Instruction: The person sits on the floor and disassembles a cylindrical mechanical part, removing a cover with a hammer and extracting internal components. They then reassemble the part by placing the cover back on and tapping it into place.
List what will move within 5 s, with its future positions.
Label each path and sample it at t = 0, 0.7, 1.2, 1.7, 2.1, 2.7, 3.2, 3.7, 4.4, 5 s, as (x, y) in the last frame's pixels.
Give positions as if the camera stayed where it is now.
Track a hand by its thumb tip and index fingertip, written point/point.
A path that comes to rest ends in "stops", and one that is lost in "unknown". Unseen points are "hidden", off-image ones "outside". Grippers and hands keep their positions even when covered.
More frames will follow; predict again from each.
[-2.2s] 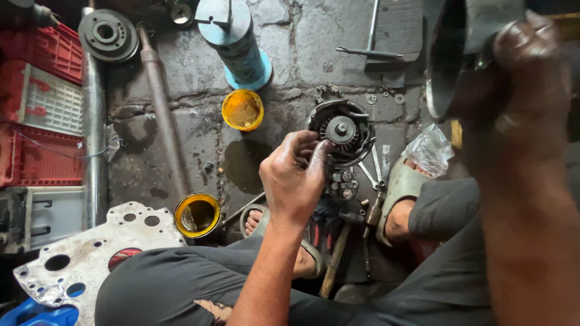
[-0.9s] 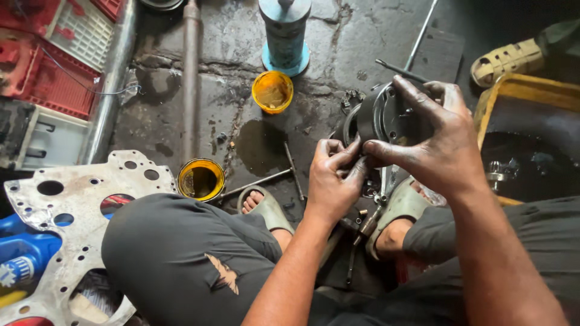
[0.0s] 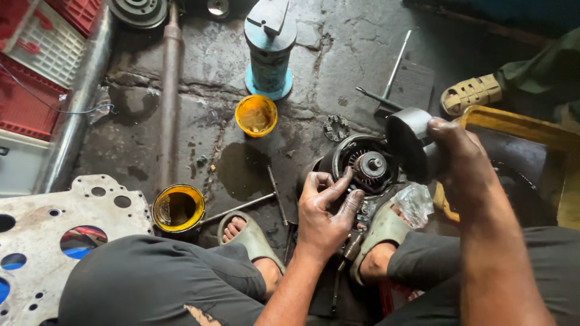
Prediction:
round dark metal motor end cover: (415, 145) (365, 163) (369, 165) (376, 156) (370, 154) (369, 157) (364, 163) (366, 158) (364, 159) (380, 162)
left hand: (361, 195)/(350, 169) (354, 201)/(350, 190) (350, 203)/(348, 190) (352, 197)/(349, 186) (352, 195)/(351, 182) (358, 199)/(352, 183) (356, 192)/(345, 171) (351, 198)/(332, 176) (351, 202)/(341, 179) (358, 200)/(341, 180)
right hand: (438, 125)/(418, 133) (347, 190)/(374, 130) (346, 192)/(365, 134) (352, 176)/(371, 127) (350, 179)/(371, 124) (356, 187)/(365, 122) (364, 145)/(354, 120) (350, 176)/(353, 121) (353, 201)/(344, 129) (418, 108)/(381, 115)

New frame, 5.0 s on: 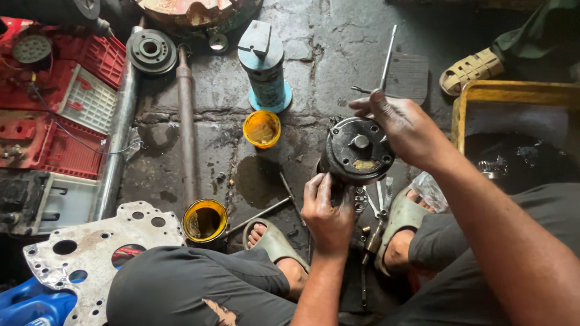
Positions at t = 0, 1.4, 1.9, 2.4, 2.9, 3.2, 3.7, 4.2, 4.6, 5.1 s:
long silver wrench: (380, 196) (361, 199) (362, 214) (366, 255) (327, 236) (370, 244) (440, 110) (376, 205) (377, 191) (394, 184)
left hand: (348, 187)/(328, 171) (334, 192)/(325, 171) (335, 190)/(322, 164) (337, 206)/(330, 171) (366, 201)/(333, 175) (362, 188)/(321, 163) (360, 197)/(342, 182) (363, 191)/(347, 191) (361, 186)/(341, 184) (362, 183)/(334, 184)
right hand: (374, 95)/(354, 107) (367, 189)/(373, 185) (381, 168)/(382, 164) (368, 217)/(359, 226) (346, 210)/(332, 216) (364, 227)/(353, 234) (441, 153)/(427, 163) (365, 208)/(360, 209) (368, 203)/(366, 203) (369, 187)/(370, 180)

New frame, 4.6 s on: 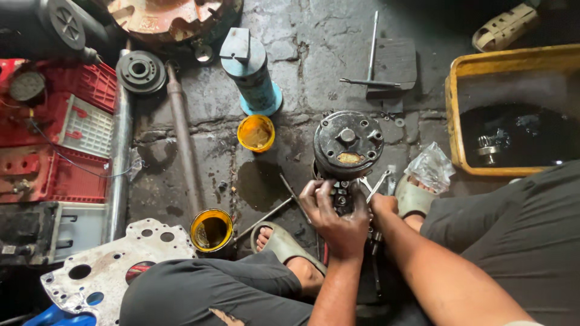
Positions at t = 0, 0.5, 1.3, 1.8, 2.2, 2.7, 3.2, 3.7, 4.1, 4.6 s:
left hand: (354, 185)/(333, 185) (355, 181)/(326, 186) (350, 195)/(336, 186) (348, 203)/(323, 179) (325, 189)/(320, 174) (328, 186)/(323, 174) (330, 185)/(324, 177) (327, 184)/(330, 184) (333, 184)/(333, 182) (333, 185)/(331, 184)
right hand: (374, 197)/(373, 196) (372, 181)/(372, 173) (350, 193)/(357, 185) (343, 196)/(342, 184) (343, 193)/(340, 183) (342, 192)/(339, 183) (344, 188)/(342, 181) (340, 190)/(338, 183) (361, 185)/(355, 179) (352, 195)/(349, 188)

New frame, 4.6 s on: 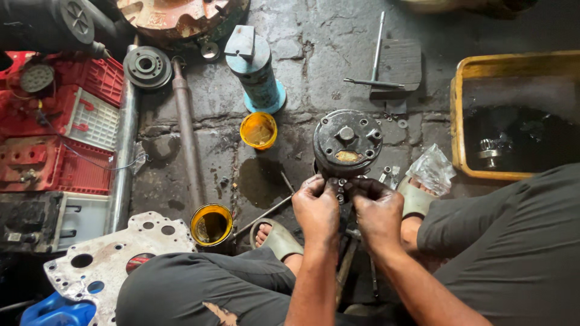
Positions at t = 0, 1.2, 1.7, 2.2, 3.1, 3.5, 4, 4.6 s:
round dark metal motor end cover: (347, 140) (347, 140) (347, 140) (347, 140) (334, 151) (327, 150) (330, 152) (333, 139)
left hand: (332, 181)/(331, 180) (333, 181)/(330, 193) (330, 185)/(328, 187) (327, 181)/(320, 164) (327, 175)/(323, 173) (319, 179)/(318, 169) stops
right hand: (351, 191)/(348, 184) (353, 187)/(350, 182) (350, 191)/(350, 190) (385, 174)/(385, 178) (354, 184)/(301, 138) (349, 182)/(304, 131) (353, 185)/(306, 135) (353, 169)/(311, 105)

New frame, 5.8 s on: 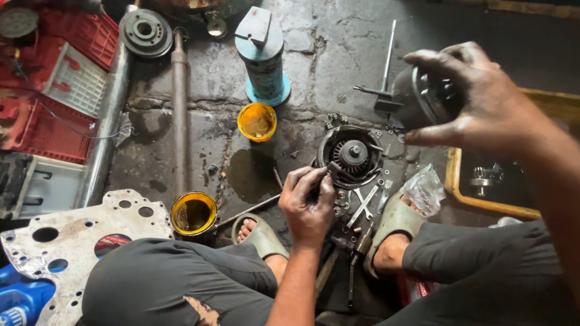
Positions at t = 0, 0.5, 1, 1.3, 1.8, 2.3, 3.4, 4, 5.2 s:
round dark metal motor end cover: (426, 95) (351, 155) (411, 112) (402, 127) (366, 148) (351, 153) (354, 155) (353, 161) (342, 165)
left hand: (326, 178)/(323, 169) (331, 189)/(327, 172) (336, 185)/(331, 165) (336, 184)/(332, 165) (340, 186)/(334, 164) (335, 182)/(329, 164) (336, 185)/(329, 171) (335, 183)/(327, 170) (328, 195)/(319, 179)
right hand: (412, 150)/(412, 67) (358, 200)/(330, 122) (410, 127)/(386, 76) (405, 141)/(383, 96) (363, 183)/(348, 112) (347, 193)/(327, 121) (359, 197)/(352, 85) (366, 202)/(327, 132) (355, 201)/(331, 110)

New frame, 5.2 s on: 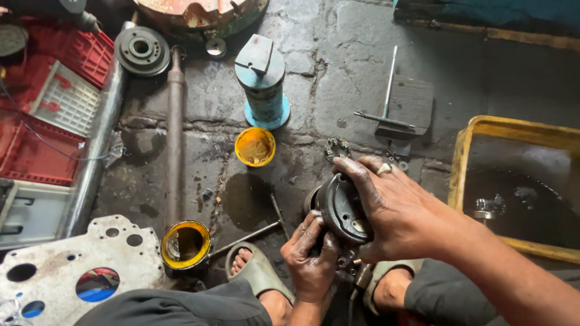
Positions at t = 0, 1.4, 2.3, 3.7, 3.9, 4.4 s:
round dark metal motor end cover: (346, 208) (358, 208) (356, 201) stops
right hand: (361, 252)/(336, 155) (360, 256)/(348, 167) (359, 253)/(340, 177) (372, 208)/(374, 172) (372, 210)/(373, 173) (384, 210)/(374, 172)

